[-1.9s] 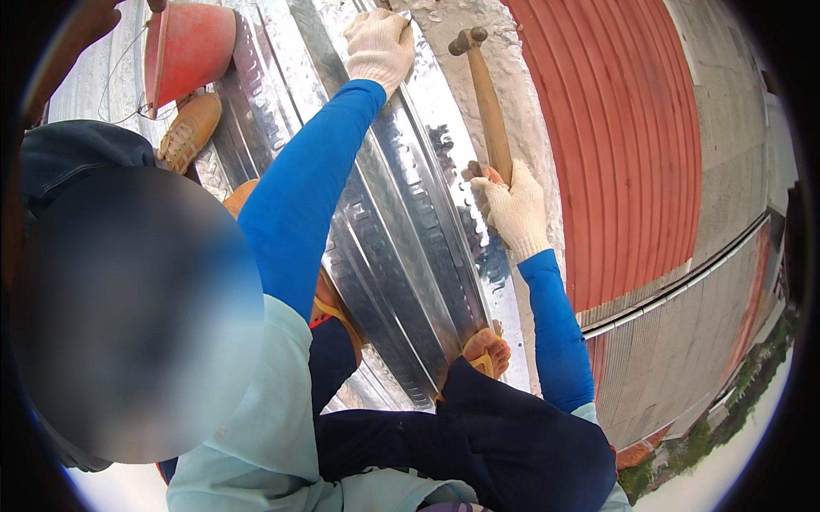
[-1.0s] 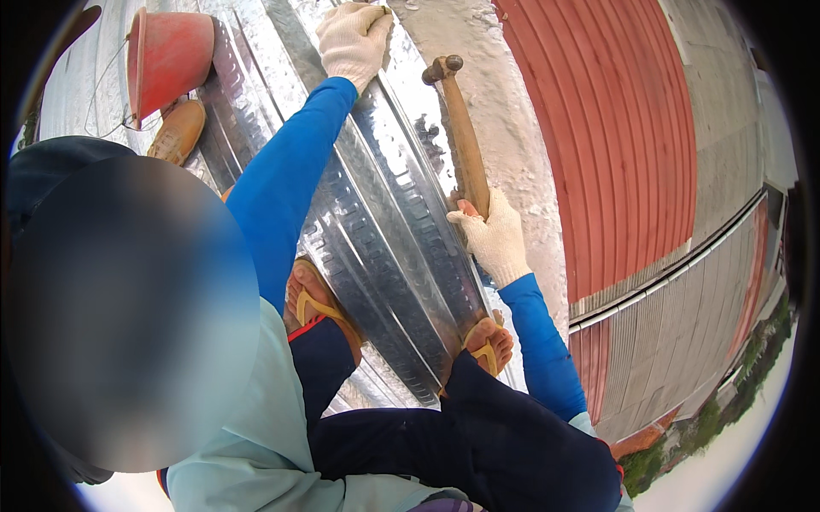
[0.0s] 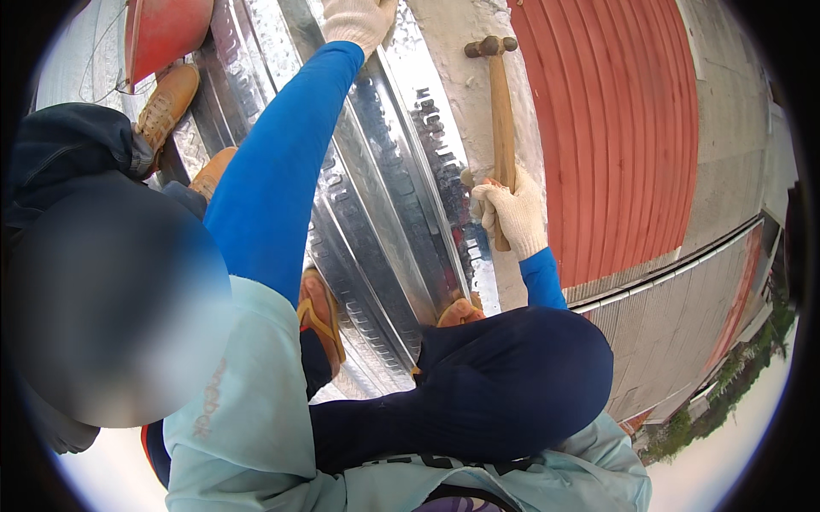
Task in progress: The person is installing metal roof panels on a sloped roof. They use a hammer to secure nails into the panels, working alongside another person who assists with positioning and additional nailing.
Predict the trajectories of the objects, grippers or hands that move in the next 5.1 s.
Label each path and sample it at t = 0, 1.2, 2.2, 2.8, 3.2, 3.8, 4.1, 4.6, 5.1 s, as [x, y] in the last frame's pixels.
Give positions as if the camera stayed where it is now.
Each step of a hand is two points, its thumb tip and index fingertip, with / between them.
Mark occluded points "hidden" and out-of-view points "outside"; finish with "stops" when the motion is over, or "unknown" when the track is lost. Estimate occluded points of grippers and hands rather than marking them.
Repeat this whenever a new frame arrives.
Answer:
ball-peen hammer with wooden handle: [504, 128] [571, 135] [481, 77] [474, 79] [475, 84] [476, 86] [476, 88] [497, 80] [483, 78]
left hand: outside [409, 13]/[406, 6] [411, 14]/[409, 8] [409, 16]/[407, 10] [413, 17]/[410, 11] [416, 26]/[412, 20] [412, 23]/[410, 17] stops
right hand: [478, 192]/[485, 181] [529, 216]/[549, 210] [483, 143]/[499, 134] [477, 149]/[499, 148] [476, 147]/[500, 149] [473, 148]/[497, 149] [474, 161]/[498, 160] [491, 149]/[496, 144] [486, 119]/[504, 126]

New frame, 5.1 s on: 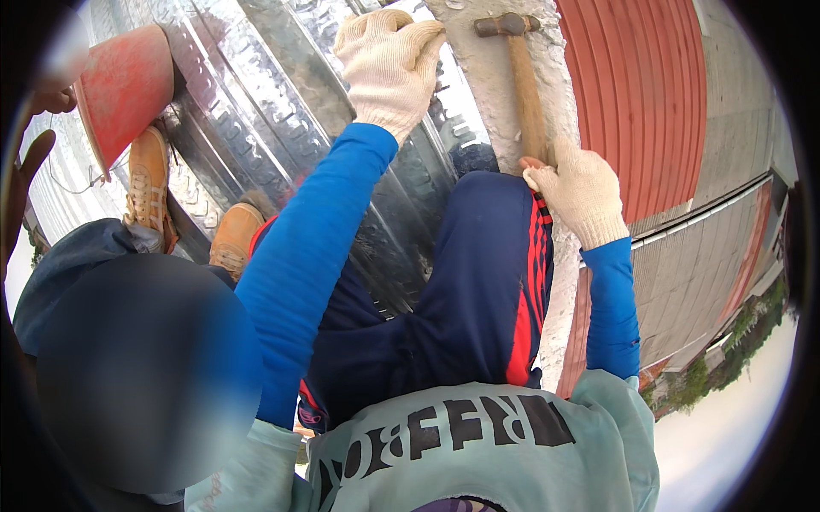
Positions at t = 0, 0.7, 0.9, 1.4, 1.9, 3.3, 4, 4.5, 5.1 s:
ball-peen hammer with wooden handle: [529, 109] [520, 25] stops
small metal nail: [442, 31] [461, 30] [457, 35] [451, 37] [458, 35] [478, 39] [452, 42] [442, 43] [447, 39]
left hand: [444, 38]/[438, 26] [442, 39]/[439, 23] [440, 42]/[435, 24] [439, 41]/[439, 25] [443, 40]/[444, 21] [423, 51]/[426, 34] [417, 61]/[420, 38] [432, 55]/[430, 35] [440, 49]/[440, 33]
right hand: [531, 157]/[549, 161] [481, 36]/[477, 17] [477, 44]/[472, 24] [460, 48]/[457, 30] [465, 47]/[460, 26] [493, 63]/[494, 35] [464, 63]/[466, 33] [455, 58]/[451, 30] [455, 54]/[450, 34]

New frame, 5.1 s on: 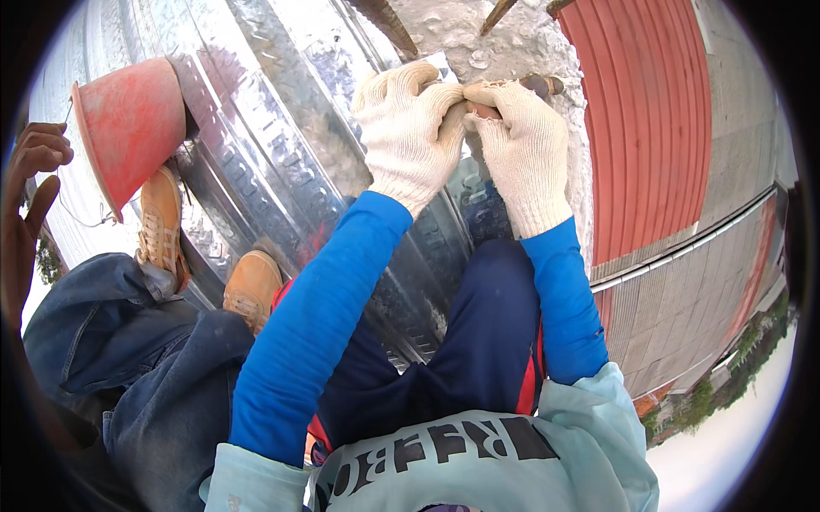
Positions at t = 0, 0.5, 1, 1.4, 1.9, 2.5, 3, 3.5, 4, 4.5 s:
ball-peen hammer with wooden handle: [538, 87] [538, 87] [545, 165] [589, 192] [539, 220] [479, 215] [503, 209] [520, 212] [516, 230] [529, 248]
left hand: [457, 109]/[458, 93] [456, 106]/[457, 89] [465, 101]/[458, 90] [464, 96]/[461, 89] [471, 94]/[468, 89] [469, 94]/[466, 88] [473, 91]/[469, 85] [472, 92]/[468, 85] [452, 95]/[451, 69] [437, 96]/[355, 72]
right hand: [473, 116]/[469, 94] [472, 108]/[469, 90] [533, 188]/[566, 154] [562, 200]/[587, 166] [479, 255]/[510, 229] [452, 240]/[492, 215] [458, 239]/[498, 218] [456, 241]/[502, 217] [465, 241]/[488, 234] [481, 254]/[499, 247]

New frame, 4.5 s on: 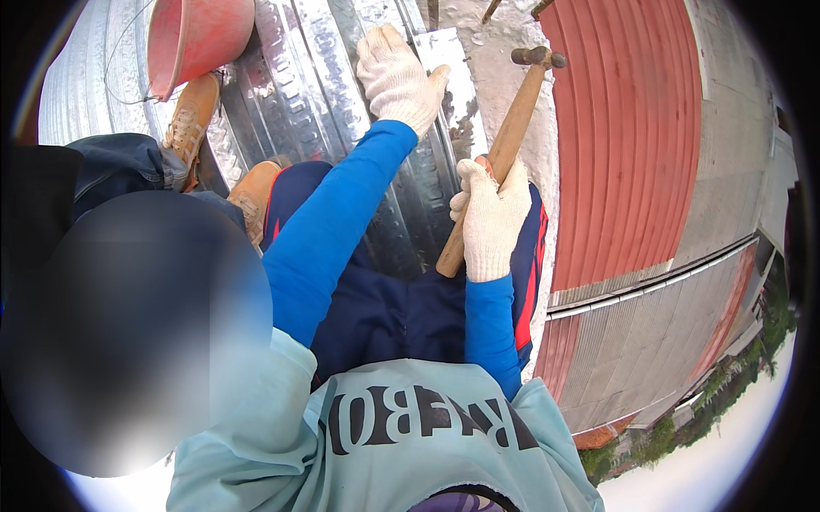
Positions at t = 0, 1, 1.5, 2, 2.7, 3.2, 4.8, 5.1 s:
ball-peen hammer with wooden handle: [502, 151] [473, 146] [473, 146] [482, 145] [469, 151] [471, 146] [485, 148] [493, 137]
left hand: [444, 65]/[390, 36] [447, 52]/[371, 2] [453, 41]/[378, 5] unknown
right hand: [466, 161]/[479, 162] [434, 169]/[464, 153] [442, 170]/[476, 148] [452, 163]/[472, 155] [435, 168]/[465, 153] [436, 160]/[456, 149] [473, 153]/[468, 156] [465, 151]/[470, 154]

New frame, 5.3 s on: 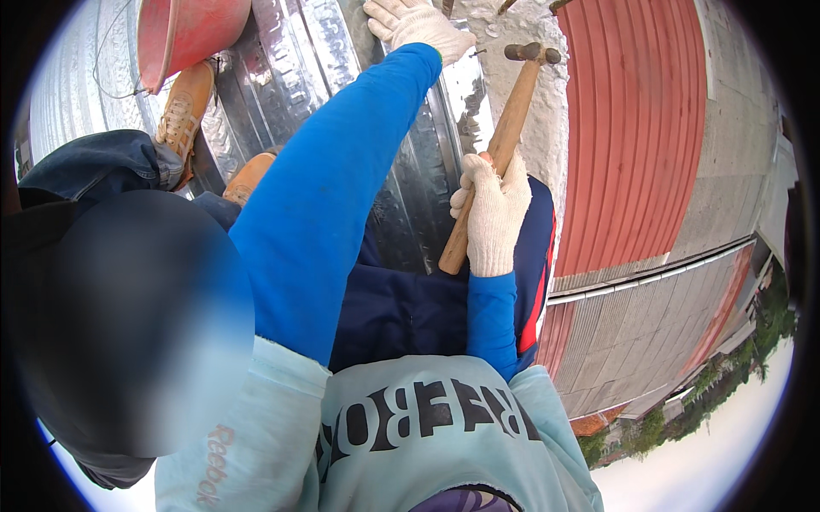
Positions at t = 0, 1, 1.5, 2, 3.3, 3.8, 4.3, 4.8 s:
ball-peen hammer with wooden handle: [504, 143] [519, 130] [517, 133] [519, 136] [514, 144] [516, 141] [478, 149] [480, 144]
small metal nail: [480, 51] hidden hidden [527, 45] [475, 48] [463, 44] [466, 48] [473, 48]
left hand: [466, 33]/outside [472, 33]/outside [478, 58]/[475, 45] [521, 49]/[517, 39] [474, 51]/[473, 43] [461, 48]/[460, 41] [466, 51]/[467, 46] [469, 53]/[468, 49]
right hand: [472, 154]/[480, 157] [483, 138]/[497, 137] [482, 141]/[494, 144] [483, 141]/[498, 146] [479, 146]/[493, 146] [481, 144]/[493, 146] [444, 172]/[472, 152] [447, 169]/[476, 161]

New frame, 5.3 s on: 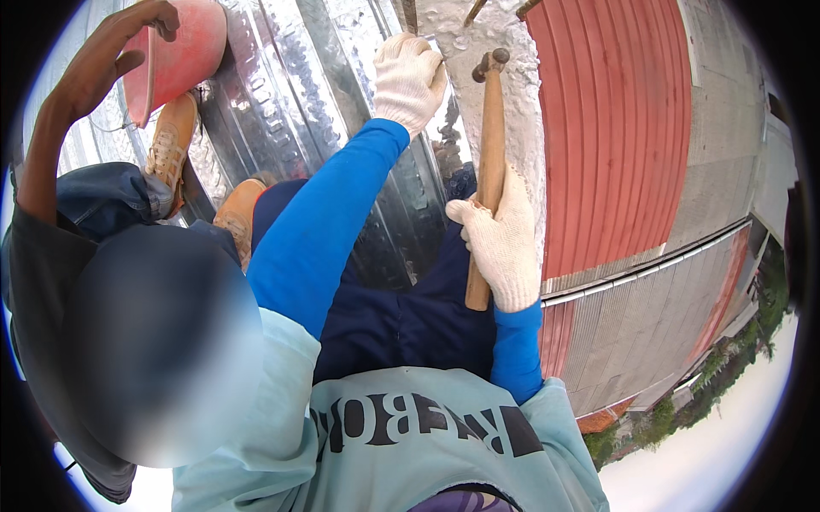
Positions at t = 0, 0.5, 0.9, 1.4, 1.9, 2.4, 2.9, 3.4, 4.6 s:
ball-peen hammer with wooden handle: [491, 173] [554, 188] [568, 183] [562, 187] [556, 181] [511, 150] [509, 136] [507, 135] [488, 142]
right hand: [455, 208]/[488, 167] [554, 249]/[571, 186] [567, 227]/[578, 170] [554, 222]/[558, 185] [556, 214]/[552, 180] [496, 212]/[506, 188] [481, 192]/[503, 178] [475, 188]/[498, 173] [469, 191]/[498, 163]

